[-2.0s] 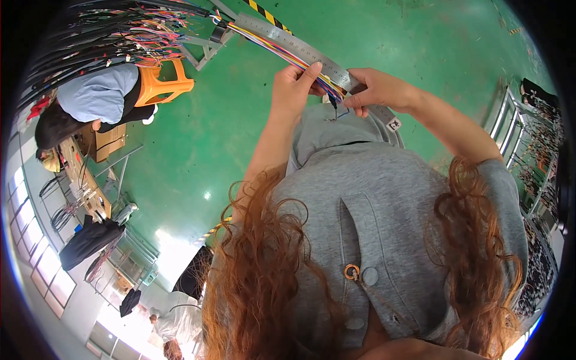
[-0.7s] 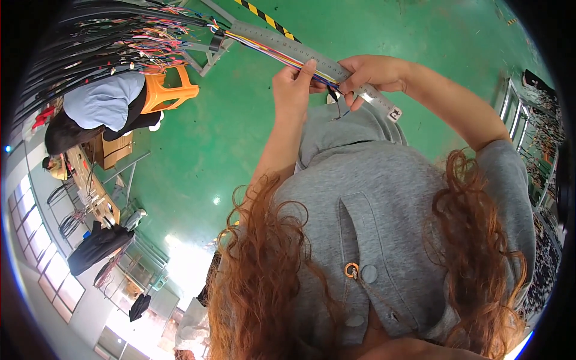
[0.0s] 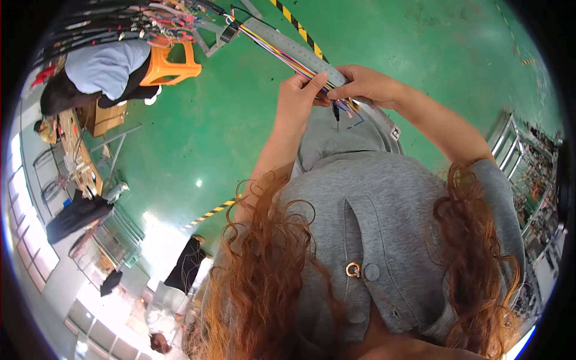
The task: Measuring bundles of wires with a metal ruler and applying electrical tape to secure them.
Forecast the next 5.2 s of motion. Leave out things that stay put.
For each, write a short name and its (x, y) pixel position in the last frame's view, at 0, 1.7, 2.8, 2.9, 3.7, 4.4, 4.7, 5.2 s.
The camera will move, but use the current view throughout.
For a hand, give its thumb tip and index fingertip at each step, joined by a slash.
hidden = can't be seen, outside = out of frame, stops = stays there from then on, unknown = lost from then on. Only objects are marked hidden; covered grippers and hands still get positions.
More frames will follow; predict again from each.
long metal ruler: (329, 72) (342, 81) hidden hidden (270, 106) (286, 93) (297, 80) (300, 85)
bundle of multicolored wires: (288, 59) (280, 89) (239, 104) (239, 104) (253, 130) (255, 105) (260, 97) (255, 101)
roll of black electrical tape: (229, 33) (217, 61) (186, 93) (186, 93) (185, 100) (202, 78) (213, 67) (216, 72)
left hand: (323, 74)/(326, 80) (302, 153)/(294, 159) (316, 175)/(298, 187) (316, 176)/(299, 188) (289, 204)/(295, 198) (255, 107)/(265, 93) (257, 99)/(264, 93) (254, 103)/(267, 101)
right hand: (330, 92)/(326, 92) (338, 98)/(321, 83) (142, 16)/(161, 25) (140, 16)/(160, 23) (248, 126)/(246, 123) (258, 116)/(263, 106) (276, 100)/(282, 96) (266, 93)/(268, 93)

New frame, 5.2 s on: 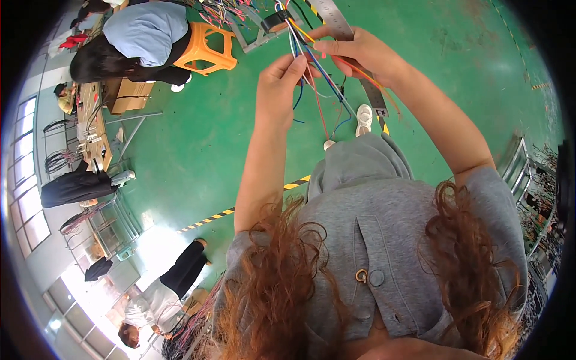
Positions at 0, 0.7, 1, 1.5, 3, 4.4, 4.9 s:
long metal ruler: (351, 47) (355, 37) (369, 33) (359, 29) (354, 107) (362, 106) (358, 110)
bundle of multicolored wires: (306, 56) (324, 42) (326, 38) (303, 45) (317, 87) (322, 88) (323, 88)
roll of black electrical tape: (276, 21) (299, 20) (302, 17) (285, 28) hidden hidden hidden
left hand: (304, 58)/(315, 61) (327, 46)/(333, 37) (331, 41)/(334, 36) (302, 48)/(310, 52) (319, 101)/(332, 104) (340, 112)/(336, 116) (340, 110)/(334, 115)
right hand: (320, 46)/(319, 53) (338, 47)/(352, 65) (344, 43)/(346, 45) (339, 39)/(346, 46) (346, 139)/(345, 138) (346, 131)/(348, 132) (343, 133)/(345, 132)

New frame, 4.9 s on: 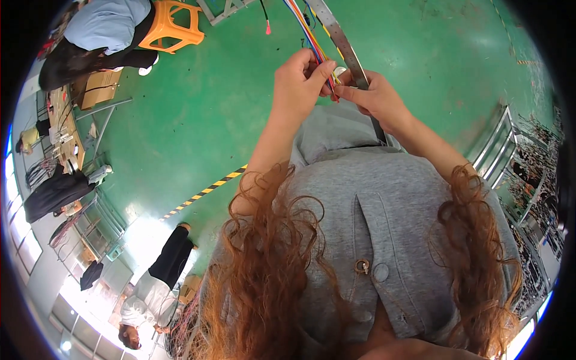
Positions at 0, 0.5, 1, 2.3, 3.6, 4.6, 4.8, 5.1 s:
long metal ruler: (353, 63) (349, 61) (348, 61) (361, 52) (329, 9) outside outside outside
bundle of multicolored wires: (311, 40) (312, 39) (314, 37) (317, 32) (306, 9) (319, 14) (328, 29) (328, 25)
left hand: (332, 63)/(325, 70) (332, 60)/(324, 69) (334, 54)/(328, 64) (329, 56)/(339, 54) (335, 65)/(333, 71) (328, 56)/(333, 56) (330, 77)/(329, 77) (321, 96)/(318, 97)
right hand: (336, 88)/(339, 89) (336, 86)/(338, 85) (338, 81)/(338, 80) (344, 65)/(344, 67) (311, 28)/(321, 31) outside outside outside

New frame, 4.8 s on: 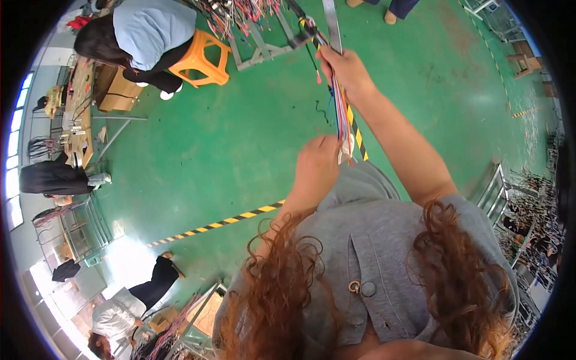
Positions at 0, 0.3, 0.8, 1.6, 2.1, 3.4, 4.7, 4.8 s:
long metal ruler: (337, 49) (336, 44) (313, 53) (343, 39) (339, 48) (326, 107) hidden hidden
bundle of multicolored wires: (340, 101) (341, 99) (324, 102) (345, 97) (341, 107) (336, 118) (334, 128) (335, 128)
roll of black electrical tape: (304, 36) (318, 33) (248, 63) (348, 22) (300, 53) hidden hidden hidden
left hand: (335, 144)/(335, 144) (326, 161)/(323, 161) (350, 174)/(340, 175) (341, 197)/(331, 199) (344, 187)/(331, 191) (334, 169)/(349, 169) (328, 167)/(349, 179) (328, 167)/(348, 179)
right hand: (322, 45)/(316, 56) (320, 45)/(319, 57) (293, 41)/(286, 62) (318, 17)/(315, 27) (318, 51)/(307, 65) (311, 30)/(308, 55) (320, 41)/(322, 62) (321, 41)/(323, 61)

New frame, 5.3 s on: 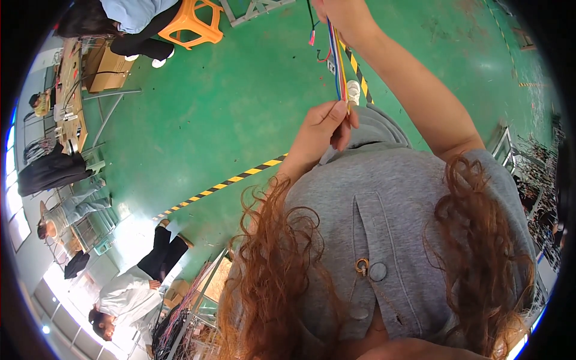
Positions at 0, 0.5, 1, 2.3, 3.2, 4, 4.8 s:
long metal ruler: (332, 56) outside outside (308, 19) (314, 22) (380, 68) (358, 64)
bundle of multicolored wires: (337, 56) (337, 42) (331, 29) (296, 51) (297, 62) (333, 61) (342, 63)
roll of black electrical tape: hidden outside outside (267, 22) (271, 28) (298, 18) outside
left hand: (343, 103)/(357, 123) (305, 49)/(334, 54) (330, 30)/(343, 43) (292, 53)/(297, 54) (287, 32)/(302, 43) (326, 27)/(342, 32) outside/(330, 0)
right hand: outside outside/(321, 0) outside/(320, 5) (289, 35)/(290, 43) (299, 26)/(294, 44) (390, 85)/(375, 81) (352, 64)/(340, 82)

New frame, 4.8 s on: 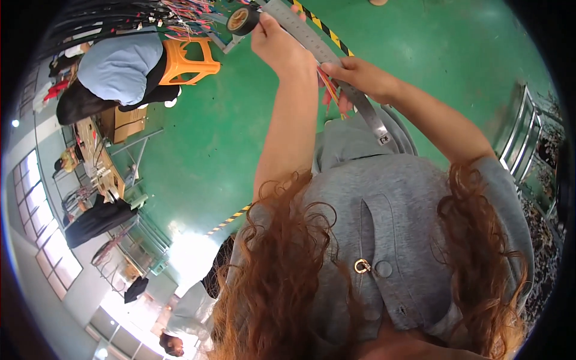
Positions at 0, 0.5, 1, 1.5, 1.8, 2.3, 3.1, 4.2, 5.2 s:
long metal ruler: (331, 61) (331, 74) (328, 68) (327, 71) (323, 72) (323, 69) (330, 76) (307, 64) (231, 110)
bundle of multicolored wires: (315, 67) (315, 71) (311, 67) (309, 68) (305, 70) (308, 69) (310, 70) (277, 69) (223, 90)
roll of black electrical tape: (242, 21) (241, 16) (234, 20) (233, 27) (231, 30) (232, 27) (232, 32) (223, 46) (204, 96)
left hand: (266, 12)/(276, 8) (260, 10)/(262, 7) (252, 15)/(264, 9) (249, 20)/(259, 14) (244, 24)/(260, 18) (247, 21)/(259, 17) (244, 24)/(258, 18) (236, 42)/(247, 41) (218, 91)/(222, 84)
right hand: (324, 65)/(323, 84) (324, 105)/(322, 108) (341, 110)/(331, 108) (340, 108)/(330, 107) (337, 110)/(329, 109) (314, 86)/(311, 61) (325, 92)/(318, 97) (330, 85)/(323, 71) (252, 101)/(244, 90)

